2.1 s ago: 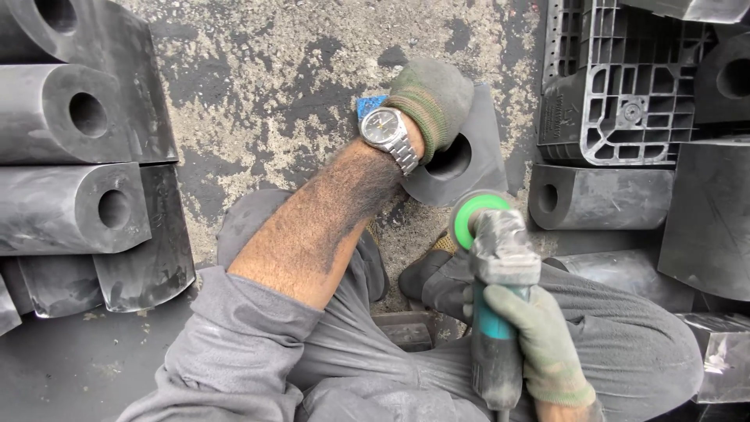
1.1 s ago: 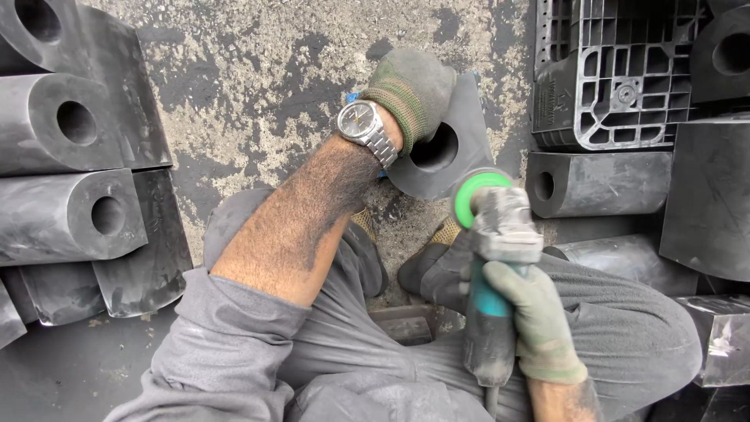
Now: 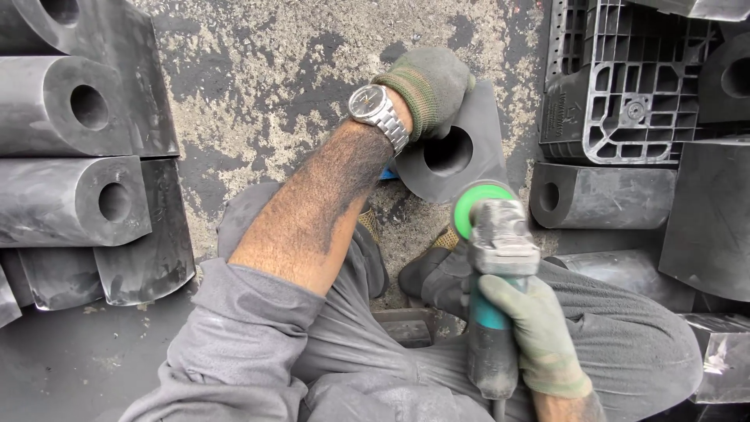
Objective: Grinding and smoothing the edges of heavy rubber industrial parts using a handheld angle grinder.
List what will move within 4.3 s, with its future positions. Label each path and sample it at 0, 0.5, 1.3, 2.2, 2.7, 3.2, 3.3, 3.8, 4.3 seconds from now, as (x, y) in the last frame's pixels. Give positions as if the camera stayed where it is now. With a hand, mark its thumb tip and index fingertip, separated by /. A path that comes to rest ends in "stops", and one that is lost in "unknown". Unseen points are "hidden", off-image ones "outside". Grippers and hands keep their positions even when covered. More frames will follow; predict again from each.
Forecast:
teal angle grinder with green disc: (498, 285) (491, 269) (498, 270) (495, 281) (544, 281) (512, 282) (507, 284) (508, 283) (507, 263)
left hand: (440, 128)/(453, 99) (442, 123)/(445, 99) (455, 92)/(448, 92) (450, 111)/(446, 92) (458, 119)/(476, 106) (482, 270)/(442, 273) (487, 329)/(459, 332) (499, 333)/(484, 327) (495, 313)/(473, 315)
right hand: (488, 280)/(474, 279) (478, 262)/(467, 264) (488, 263)/(478, 263) (486, 276)/(478, 267) (554, 273)/(528, 253) (513, 275)/(494, 267) (505, 277)/(488, 271) (507, 275)/(489, 269) (511, 251)/(490, 246)

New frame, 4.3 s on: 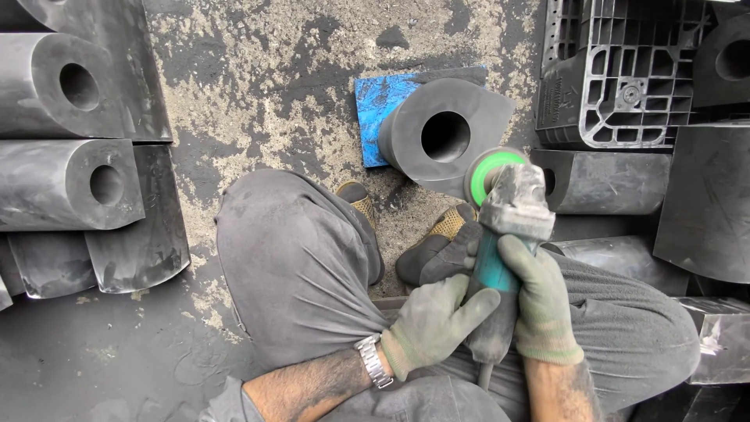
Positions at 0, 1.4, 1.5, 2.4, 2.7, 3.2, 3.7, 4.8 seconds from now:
teal angle grinder with green disc: (505, 251) (499, 275) (486, 266) (482, 265) (501, 277) (503, 278) (502, 279) (501, 262)
left hand: (492, 301)/(469, 304) (495, 337)/(470, 321) (488, 329)/(465, 311) (486, 329)/(464, 312) (496, 338)/(473, 324) (498, 338)/(475, 325) (496, 338)/(470, 327) (491, 314)/(471, 305)
right hand: (509, 238)/(487, 234) (492, 280)/(493, 262) (475, 274)/(479, 254) (472, 275)/(475, 257) (494, 284)/(495, 270) (498, 283)/(496, 268) (497, 285)/(498, 266) (494, 267)/(492, 256)

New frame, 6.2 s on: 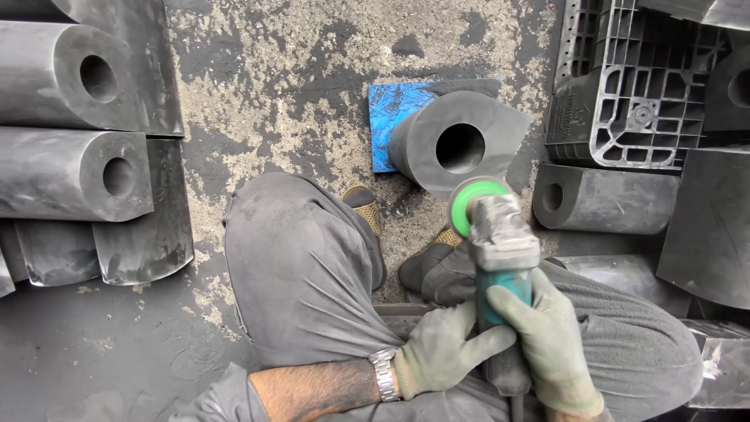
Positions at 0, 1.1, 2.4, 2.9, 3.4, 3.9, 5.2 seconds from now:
teal angle grinder with green disc: (503, 279) (511, 273) (494, 279) (490, 275) (485, 270) (481, 271) (493, 269)
left hand: (509, 336)/(483, 323) (516, 329)/(494, 318) (503, 330)/(481, 320) (500, 328)/(479, 322) (493, 321)/(477, 311) (491, 321)/(473, 317) (497, 321)/(471, 315)
right hand: (495, 290)/(491, 271) (506, 281)/(502, 264) (494, 273)/(481, 263) (489, 268)/(479, 257) (481, 261)/(467, 253) (478, 263)/(467, 255) (495, 261)/(481, 254)

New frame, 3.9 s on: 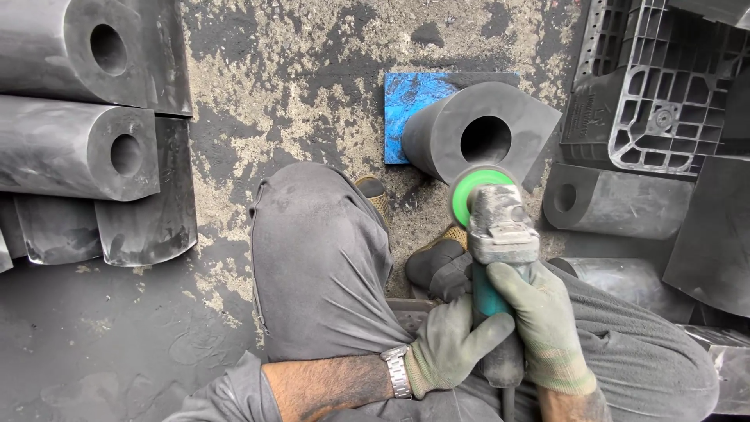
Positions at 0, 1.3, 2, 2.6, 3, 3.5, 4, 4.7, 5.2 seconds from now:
teal angle grinder with green disc: (499, 273) (512, 272) (530, 298) (520, 274) (529, 301) (518, 288) (518, 286) (517, 288) (510, 282)
left hand: (508, 325)/(487, 319) (515, 326)/(485, 317) (531, 352)/(492, 343) (521, 328)/(486, 323) (531, 360)/(493, 340) (522, 346)/(492, 332) (522, 337)/(492, 330) (520, 343)/(490, 333) (519, 346)/(506, 324)
right hand: (498, 266)/(485, 256) (515, 265)/(499, 256) (538, 290)/(510, 288) (529, 264)/(506, 265) (539, 294)/(517, 285) (523, 281)/(509, 269) (523, 278)/(507, 268) (521, 282)/(506, 270) (513, 275)/(501, 264)

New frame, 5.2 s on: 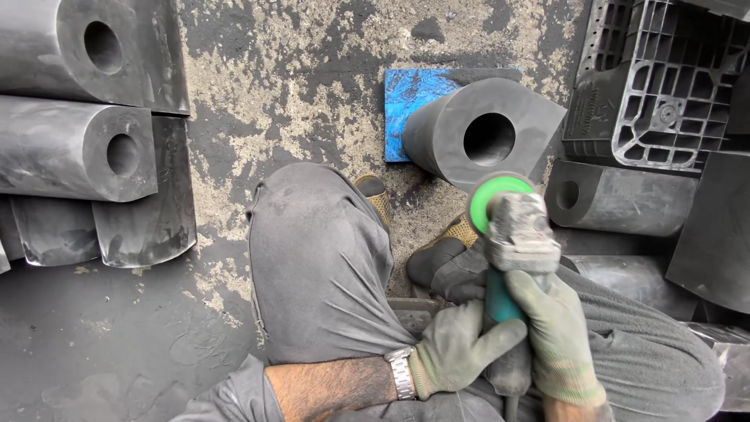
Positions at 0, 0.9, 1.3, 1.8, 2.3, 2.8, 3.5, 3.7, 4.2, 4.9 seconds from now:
teal angle grinder with green disc: (513, 281) (530, 282) (488, 238) (562, 318) (529, 299) (528, 274) (537, 306) (538, 297) (544, 269) (530, 292)
dark D-shaped rubber block with bore: (484, 137) (484, 137) (484, 137) (484, 137) (484, 137) (499, 143) stops
left hand: (522, 347)/(508, 324) (528, 325)/(497, 322) (500, 293)/(490, 287) (554, 412)/(517, 352) (589, 80)/(532, 67) (487, 98)/(468, 83) (492, 104)/(477, 90) (493, 108)/(476, 93) stops
right hand: (516, 275)/(504, 263) (539, 271)/(512, 266) (488, 232)/(478, 220) (569, 309)/(542, 299) (529, 294)/(515, 283) (529, 266)/(515, 262) (540, 300)/(522, 290) (541, 291)/(520, 283) (549, 261)/(524, 256) (531, 286)/(509, 280)

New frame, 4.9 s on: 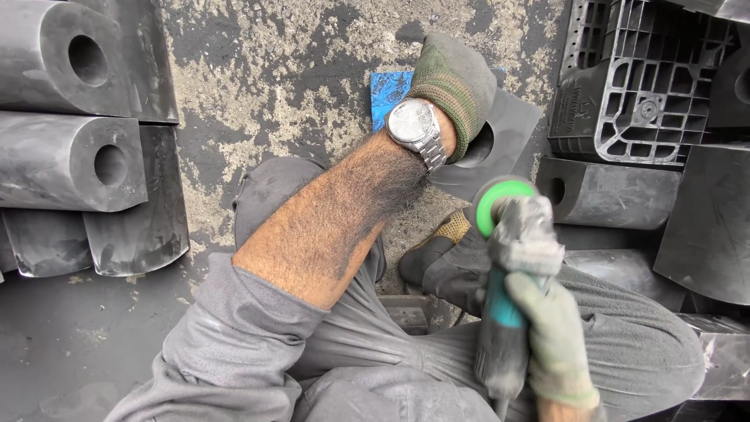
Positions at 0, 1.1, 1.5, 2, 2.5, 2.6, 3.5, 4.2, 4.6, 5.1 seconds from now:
teal angle grinder with green disc: (514, 285) (472, 280) (473, 282) (482, 278) (477, 269) (476, 259) (503, 276) (499, 273) (594, 259) (616, 278)
dark D-shaped rubber block with bore: (478, 141) (476, 139) (477, 142) (476, 140) (477, 142) (483, 136) (475, 140) (476, 138) (473, 138) (458, 118)
left hand: (471, 111)/(457, 96) (476, 99)/(462, 88) (474, 94)/(465, 86) (480, 97)/(469, 90) (477, 94)/(467, 88) (474, 101)/(467, 91) (472, 104)/(465, 95) (470, 120)/(450, 96) (478, 127)/(448, 111) (496, 252)/(471, 227)
right hand: (515, 278)/(494, 274) (467, 277)/(461, 262) (468, 280)/(461, 265) (478, 274)/(471, 264) (471, 267)/(465, 257) (468, 255)/(463, 249) (502, 272)/(491, 260) (494, 269)/(483, 260) (628, 255)/(587, 236) (656, 278)/(601, 257)

